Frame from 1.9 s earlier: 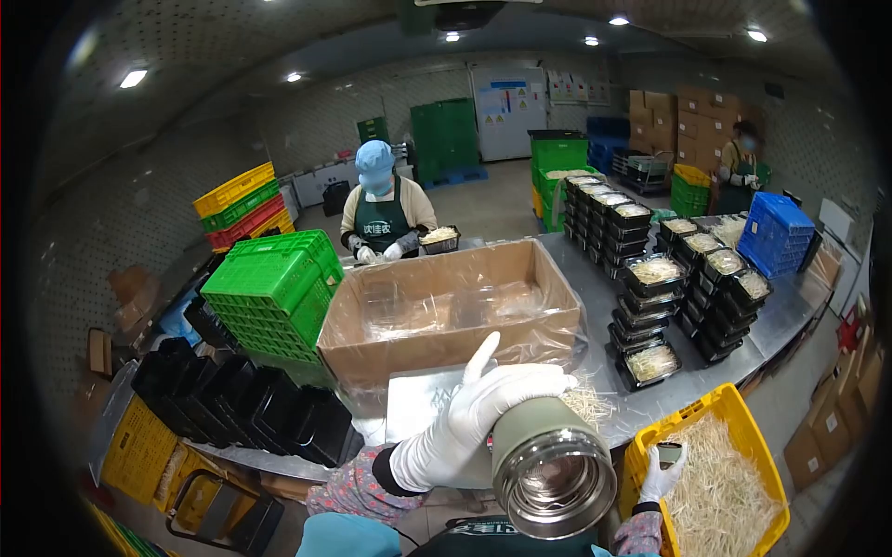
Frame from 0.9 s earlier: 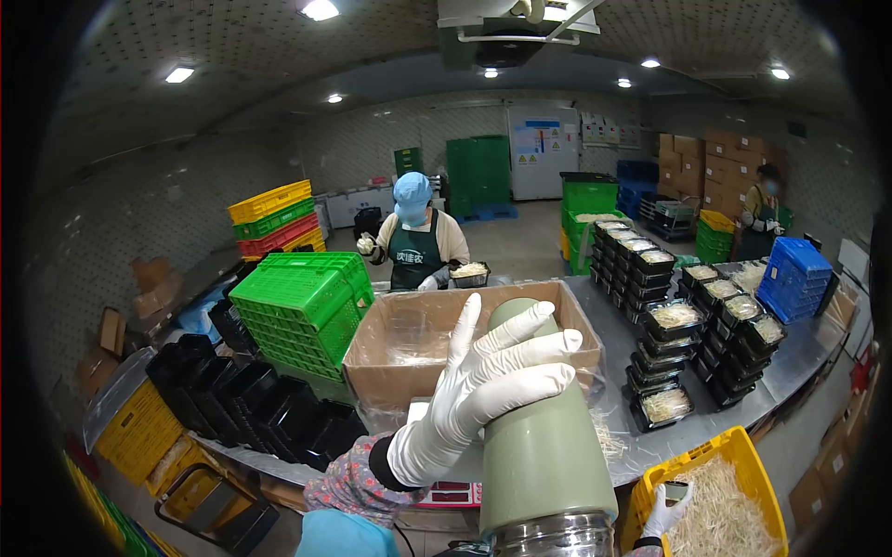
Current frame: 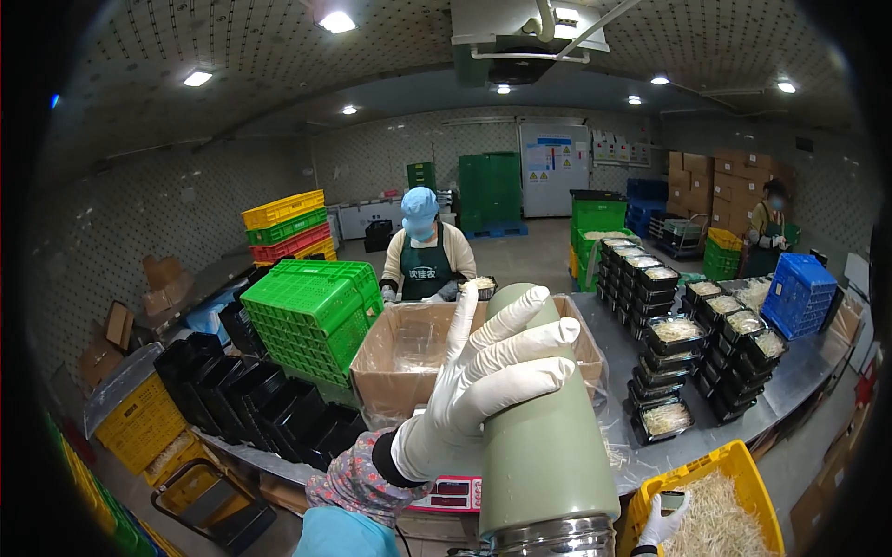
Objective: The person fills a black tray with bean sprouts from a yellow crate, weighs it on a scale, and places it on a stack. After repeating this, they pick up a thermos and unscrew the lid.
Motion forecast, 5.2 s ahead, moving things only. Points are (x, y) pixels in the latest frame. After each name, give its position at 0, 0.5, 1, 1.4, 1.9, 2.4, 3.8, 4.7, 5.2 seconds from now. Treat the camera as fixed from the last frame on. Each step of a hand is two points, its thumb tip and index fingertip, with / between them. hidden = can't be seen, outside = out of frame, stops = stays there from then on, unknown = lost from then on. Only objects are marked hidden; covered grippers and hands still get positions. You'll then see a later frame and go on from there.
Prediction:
green thermos bottle: (545, 432) (543, 480) (473, 455) (457, 444) (470, 442) (460, 444) (595, 482) (600, 482) (595, 476)
left hand: (563, 437)/(557, 382) (551, 447)/(550, 430) (479, 509)/(489, 409) (424, 500)/(486, 419) (429, 471)/(506, 438) (386, 461)/(492, 443) (594, 483)/(617, 437) (609, 483)/(624, 438) (609, 474)/(613, 434)

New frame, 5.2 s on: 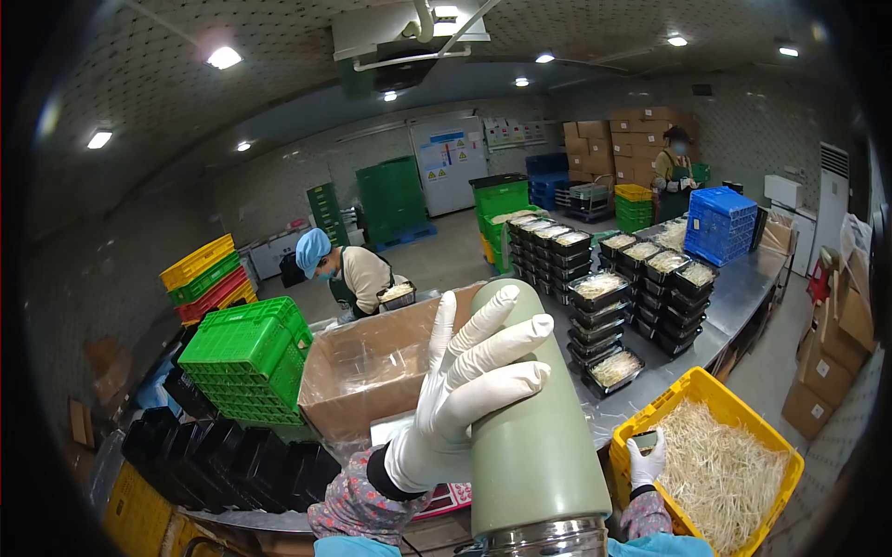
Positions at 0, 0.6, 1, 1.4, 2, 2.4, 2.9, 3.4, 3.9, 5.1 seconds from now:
green thermos bottle: (535, 429) (542, 419) (551, 451) (515, 442) (477, 492) (430, 533) outside (372, 549) (367, 547) outside
green thermos lid: (645, 441) (646, 441) (649, 441) (631, 402) (508, 457) (439, 512) (361, 552) (367, 533) (360, 538) (350, 552)
left hand: (552, 424)/(534, 384) (557, 417)/(545, 371) (554, 435)/(557, 383) (524, 480)/(518, 428) (476, 525)/(481, 483) outside/(437, 522) outside/(397, 554) outside/(373, 534) outside/(361, 533) outside/(336, 552)
right hand: (630, 444)/(660, 428) (630, 444)/(659, 429) (634, 443)/(664, 428) (617, 418)/(635, 386) (518, 489)/(485, 426) (456, 541)/(401, 501) outside (350, 554)/(356, 508) (354, 554)/(331, 495) outside/(327, 527)

